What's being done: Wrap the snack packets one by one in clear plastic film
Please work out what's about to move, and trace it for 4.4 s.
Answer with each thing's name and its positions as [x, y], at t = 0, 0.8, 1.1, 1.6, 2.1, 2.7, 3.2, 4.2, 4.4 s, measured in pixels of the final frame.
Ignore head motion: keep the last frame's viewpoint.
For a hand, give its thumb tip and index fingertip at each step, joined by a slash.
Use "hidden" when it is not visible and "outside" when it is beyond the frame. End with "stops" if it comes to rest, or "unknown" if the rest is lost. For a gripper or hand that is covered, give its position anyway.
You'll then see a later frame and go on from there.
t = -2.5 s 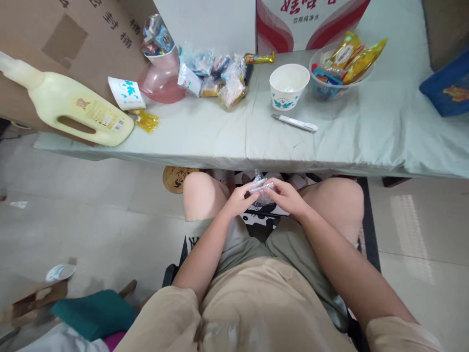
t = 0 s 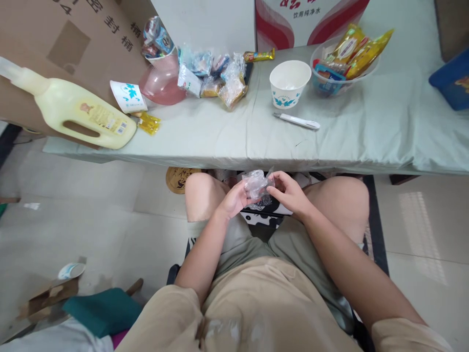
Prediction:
clear plastic film: [256, 185] [256, 186] [254, 189] [256, 188] [255, 190] [260, 194] [262, 189] [254, 144] [265, 74]
left hand: [248, 180]/[257, 178] [244, 177]/[255, 179] [244, 177]/[257, 179] [241, 178]/[255, 176] [234, 174]/[255, 176] [263, 196]/[257, 184] [261, 198]/[257, 178] [246, 151]/[239, 150] [255, 91]/[245, 87]
right hand: [266, 188]/[267, 182] [270, 190]/[268, 191] [269, 196]/[259, 199] [273, 181]/[272, 173] [264, 198]/[269, 195] [268, 186]/[267, 179] [264, 190]/[265, 186] [272, 176]/[268, 180] [267, 173]/[263, 179]

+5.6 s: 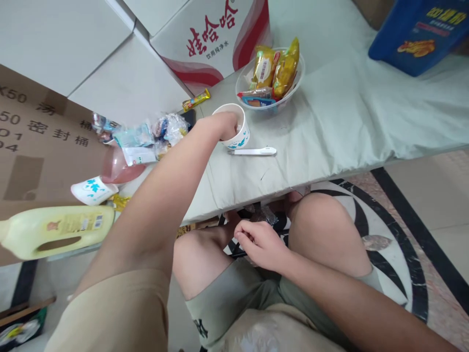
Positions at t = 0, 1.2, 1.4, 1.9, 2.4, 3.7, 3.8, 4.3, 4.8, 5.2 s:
clear plastic film: hidden [216, 165] [229, 177] [225, 176] [211, 171] [210, 171] [211, 171] [220, 175] [211, 184] [208, 176]
yellow snack packet: hidden [217, 165] [229, 181] [226, 180] [209, 174] [209, 174] [211, 174] [220, 180] [221, 190] [212, 175]
white utility knife: [253, 152] [253, 152] [253, 152] [253, 152] [244, 155] [241, 166] [242, 167] [236, 178] stops
left hand: [230, 141]/[232, 139] [216, 177]/[210, 157] [228, 188]/[209, 166] [224, 187]/[218, 177] [214, 183]/[209, 174] [209, 179]/[193, 169] [207, 179]/[198, 171] [213, 180]/[213, 179] [192, 175]/[193, 182] [186, 182]/[183, 185]
right hand: [238, 235]/[240, 243] [241, 233]/[242, 240] [243, 234]/[246, 241] [236, 187]/[233, 186] [253, 165]/[251, 152] [266, 162]/[260, 158] [267, 162]/[262, 158] [241, 178]/[234, 170] [241, 185]/[238, 186] [261, 164]/[252, 162]

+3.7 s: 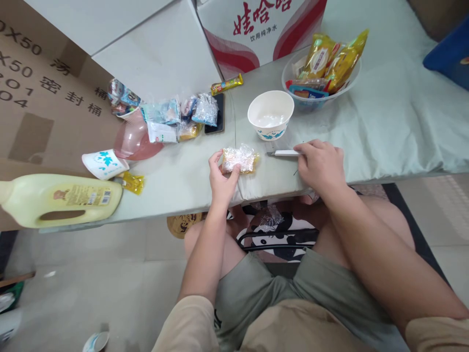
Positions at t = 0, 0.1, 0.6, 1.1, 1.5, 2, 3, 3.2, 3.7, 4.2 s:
clear plastic film: [240, 157] [241, 158] [251, 162] [244, 170] [242, 161] [239, 163] [257, 164] [253, 162] [251, 168] [250, 172]
yellow snack packet: [240, 160] [241, 161] [252, 167] [254, 177] [248, 161] [247, 163] [254, 165] [251, 163] [249, 164] [248, 168]
white utility knife: [289, 153] [291, 154] [320, 157] stops
left hand: [238, 165]/[223, 152] [235, 165]/[227, 155] [244, 167]/[242, 166] [226, 158]/[222, 166] [215, 165]/[209, 168] [218, 161]/[210, 160] [229, 170]/[228, 171] [219, 165]/[216, 170] [215, 171]/[204, 175] [197, 175]/[198, 180]
right hand: [302, 156]/[293, 151] [304, 155]/[295, 152] [274, 168]/[266, 160] [275, 175]/[273, 175] [302, 156]/[294, 152] [275, 166]/[271, 165] [293, 158]/[287, 153] [289, 157]/[282, 152] [291, 158]/[280, 158] [296, 162]/[290, 159]

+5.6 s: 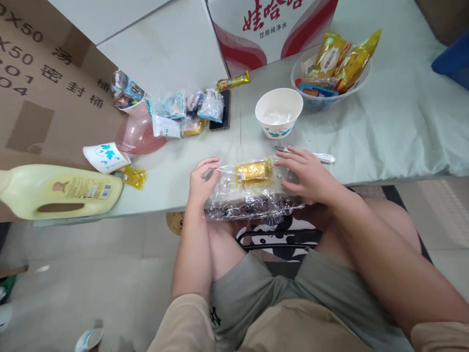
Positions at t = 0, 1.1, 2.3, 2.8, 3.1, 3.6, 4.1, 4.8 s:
clear plastic film: [253, 190] [253, 187] [251, 184] [253, 183] [254, 183] stops
yellow snack packet: [254, 172] [248, 173] stops
left hand: [219, 169]/[220, 170] [213, 159]/[213, 164] [209, 155]/[210, 166] [207, 155]/[207, 166] [209, 155]/[208, 167] [215, 157]/[213, 168] [215, 156]/[214, 168] [213, 154]/[211, 168]
right hand: [281, 181]/[273, 168] [294, 169]/[279, 145] [280, 155]/[276, 139] [290, 143]/[289, 141] [294, 142]/[296, 135] [297, 134]/[293, 139] [298, 139]/[297, 126] [304, 138]/[304, 132]

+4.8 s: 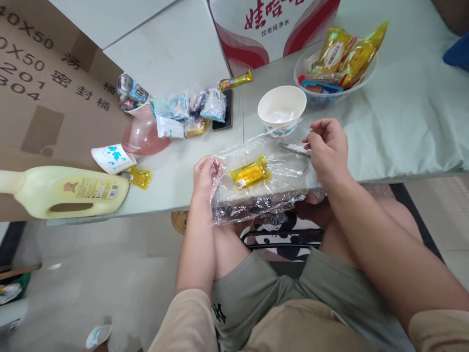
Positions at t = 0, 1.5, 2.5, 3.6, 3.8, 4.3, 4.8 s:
clear plastic film: [260, 180] [260, 180] [254, 183] [251, 181] stops
left hand: [216, 153]/[215, 167] [214, 156]/[213, 165] [216, 165]/[214, 161] [211, 160]/[205, 151] [209, 158]/[201, 148] [208, 161]/[199, 150] [212, 195]/[196, 161]
right hand: [308, 136]/[307, 130] [297, 144]/[307, 127] [272, 180]/[261, 169] [272, 177]/[263, 163] stops

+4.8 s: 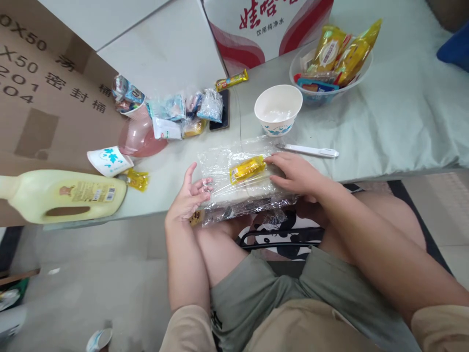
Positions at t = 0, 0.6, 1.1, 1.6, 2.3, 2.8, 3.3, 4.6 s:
clear plastic film: [248, 183] [246, 180] [249, 175] [254, 172] [248, 169] [247, 169] [241, 167] [250, 175]
yellow snack packet: [248, 170] [249, 174] [256, 163] [320, 111] [306, 55] [300, 51] stops
left hand: [211, 196]/[194, 162] [220, 178]/[213, 164] [216, 171]/[211, 157] [215, 173]/[212, 158] [213, 166]/[210, 155] [208, 161]/[205, 151] [201, 162]/[201, 157] [204, 168]/[200, 166]
right hand: [271, 176]/[261, 164] [269, 171]/[259, 164] [268, 171]/[261, 156] [328, 129]/[337, 92] [289, 62]/[297, 43] [273, 185]/[266, 178] [273, 181]/[270, 186] [289, 157]/[293, 148]

